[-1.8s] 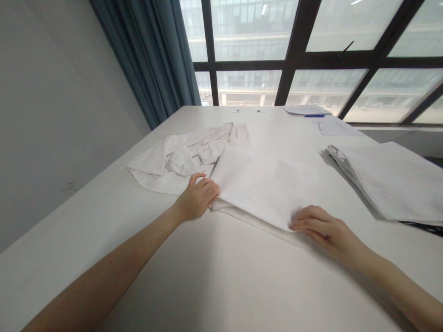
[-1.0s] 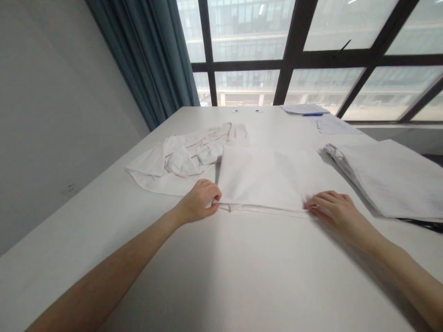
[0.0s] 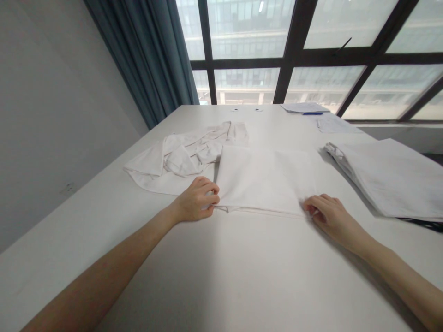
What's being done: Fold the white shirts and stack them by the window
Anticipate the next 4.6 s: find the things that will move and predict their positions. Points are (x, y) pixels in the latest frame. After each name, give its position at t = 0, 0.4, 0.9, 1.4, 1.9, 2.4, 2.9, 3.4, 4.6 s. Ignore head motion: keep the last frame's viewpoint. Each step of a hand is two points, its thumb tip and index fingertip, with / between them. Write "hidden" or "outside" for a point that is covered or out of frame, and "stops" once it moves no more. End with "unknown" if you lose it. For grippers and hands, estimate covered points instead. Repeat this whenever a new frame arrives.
folded white shirt: (264, 178) (264, 179) (263, 177) (264, 178) (264, 180) (265, 180) (267, 186) (271, 200) (269, 218)
left hand: (212, 203)/(214, 205) (226, 206)/(226, 204) (223, 201)/(224, 204) (227, 209)/(224, 208) (225, 209)/(235, 207) (225, 209)/(235, 209) (224, 200)/(228, 196) (231, 212)/(241, 199) (221, 176)/(229, 172)
right hand: (316, 214)/(308, 216) (309, 215)/(302, 213) (300, 214)/(292, 212) (302, 215)/(296, 216) (312, 218)/(300, 218) (319, 222)/(313, 224) (304, 222)/(304, 231) (286, 221)/(275, 225) (241, 236)/(223, 232)

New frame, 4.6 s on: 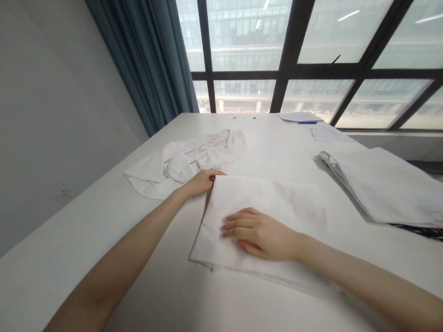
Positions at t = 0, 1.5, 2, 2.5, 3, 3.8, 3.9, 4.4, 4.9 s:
folded white shirt: (267, 224) (263, 226) (263, 226) (263, 226) (266, 215) (265, 212) (265, 211) (266, 213) (266, 216)
left hand: (220, 183)/(228, 179) (239, 188)/(241, 174) (234, 193)/(232, 175) (227, 193)/(226, 179) (235, 209)/(236, 192) (231, 247)/(246, 237) (231, 247)/(246, 237) (231, 248)/(245, 239) (234, 255)/(245, 248)
right hand: (240, 241)/(222, 238) (253, 193)/(246, 182) (276, 198)/(275, 182) (294, 197)/(297, 182) (282, 203)/(275, 196) (302, 250)/(278, 231) (306, 245)/(282, 230) (321, 246)/(308, 247) (307, 268)/(303, 271)

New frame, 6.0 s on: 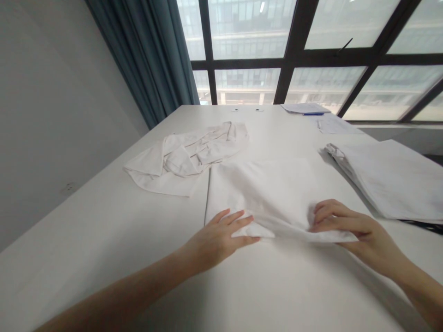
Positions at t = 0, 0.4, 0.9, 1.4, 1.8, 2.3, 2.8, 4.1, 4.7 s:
folded white shirt: (265, 200) (263, 201) (263, 202) (262, 202) (262, 203) (265, 214) (266, 221) stops
left hand: (238, 239)/(259, 240) (231, 241)/(253, 239) (216, 206)/(224, 198) (226, 239)/(236, 214) (223, 246)/(238, 230) (226, 253)/(243, 240) (221, 240)/(242, 237) (213, 183)/(220, 175) (210, 182)/(217, 176)
right hand: (326, 241)/(312, 235) (314, 239)/(314, 241) (314, 230)/(326, 246) (303, 237)/(319, 239) (310, 211)/(314, 207) (316, 206)/(317, 202) (321, 211)/(316, 204) unknown

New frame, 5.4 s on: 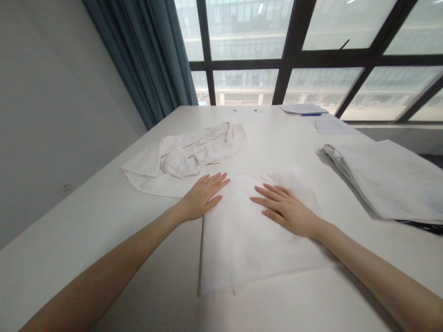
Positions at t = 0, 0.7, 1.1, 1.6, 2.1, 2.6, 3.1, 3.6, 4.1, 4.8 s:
folded white shirt: (262, 223) (261, 223) (261, 224) (261, 224) (261, 224) (261, 223) (261, 223) (262, 225) (265, 230) (266, 238)
left hand: (221, 196)/(231, 182) (222, 197)/(229, 182) (220, 192)/(227, 179) (216, 186)/(221, 177) (205, 184)/(216, 178) (202, 187)/(216, 178) (203, 187)/(216, 178) (212, 183)/(216, 174) (213, 189)/(219, 181) (212, 187)/(215, 186)

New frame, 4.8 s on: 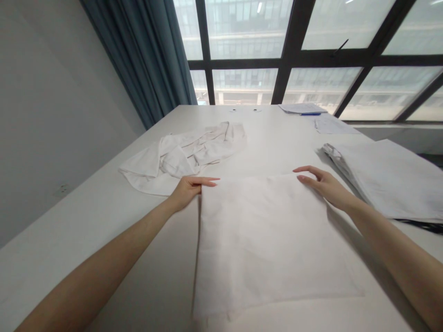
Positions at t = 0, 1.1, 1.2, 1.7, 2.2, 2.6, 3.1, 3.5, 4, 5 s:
folded white shirt: (267, 238) (267, 241) (268, 242) (267, 250) (267, 252) (267, 253) (269, 247) (270, 244) stops
left hand: (212, 187)/(215, 186) (218, 184)/(220, 180) (218, 184)/(219, 180) (235, 197)/(231, 188) (237, 200)/(222, 196) (236, 200)/(221, 195) (230, 193)/(215, 192) (217, 182)/(210, 194) (216, 182)/(213, 192) (213, 177)/(214, 187)
right hand: (298, 176)/(294, 175) (295, 186)/(294, 179) (291, 191)/(293, 184) (283, 195)/(293, 192) (282, 193)/(297, 191) (282, 192)/(301, 191) (286, 187)/(301, 187) (289, 186)/(299, 184) (290, 184)/(299, 185) (296, 180)/(301, 186)

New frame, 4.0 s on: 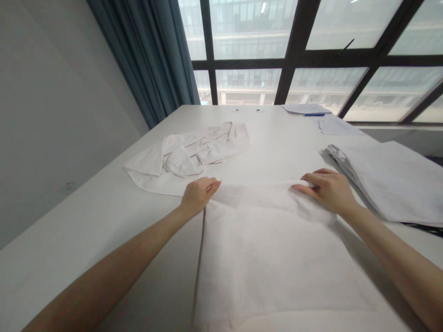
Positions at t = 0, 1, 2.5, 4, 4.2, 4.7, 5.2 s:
left hand: (219, 182)/(216, 191) (216, 177)/(216, 187) (225, 188)/(223, 188) (225, 190)/(224, 182) (227, 194)/(234, 182) (235, 214)/(244, 193) (234, 215)/(250, 202)
right hand: (294, 185)/(302, 186) (300, 181)/(305, 187) (298, 183)/(299, 184) (277, 199)/(269, 182) (277, 200)/(268, 184) (281, 198)/(280, 178) (266, 209)/(254, 194)

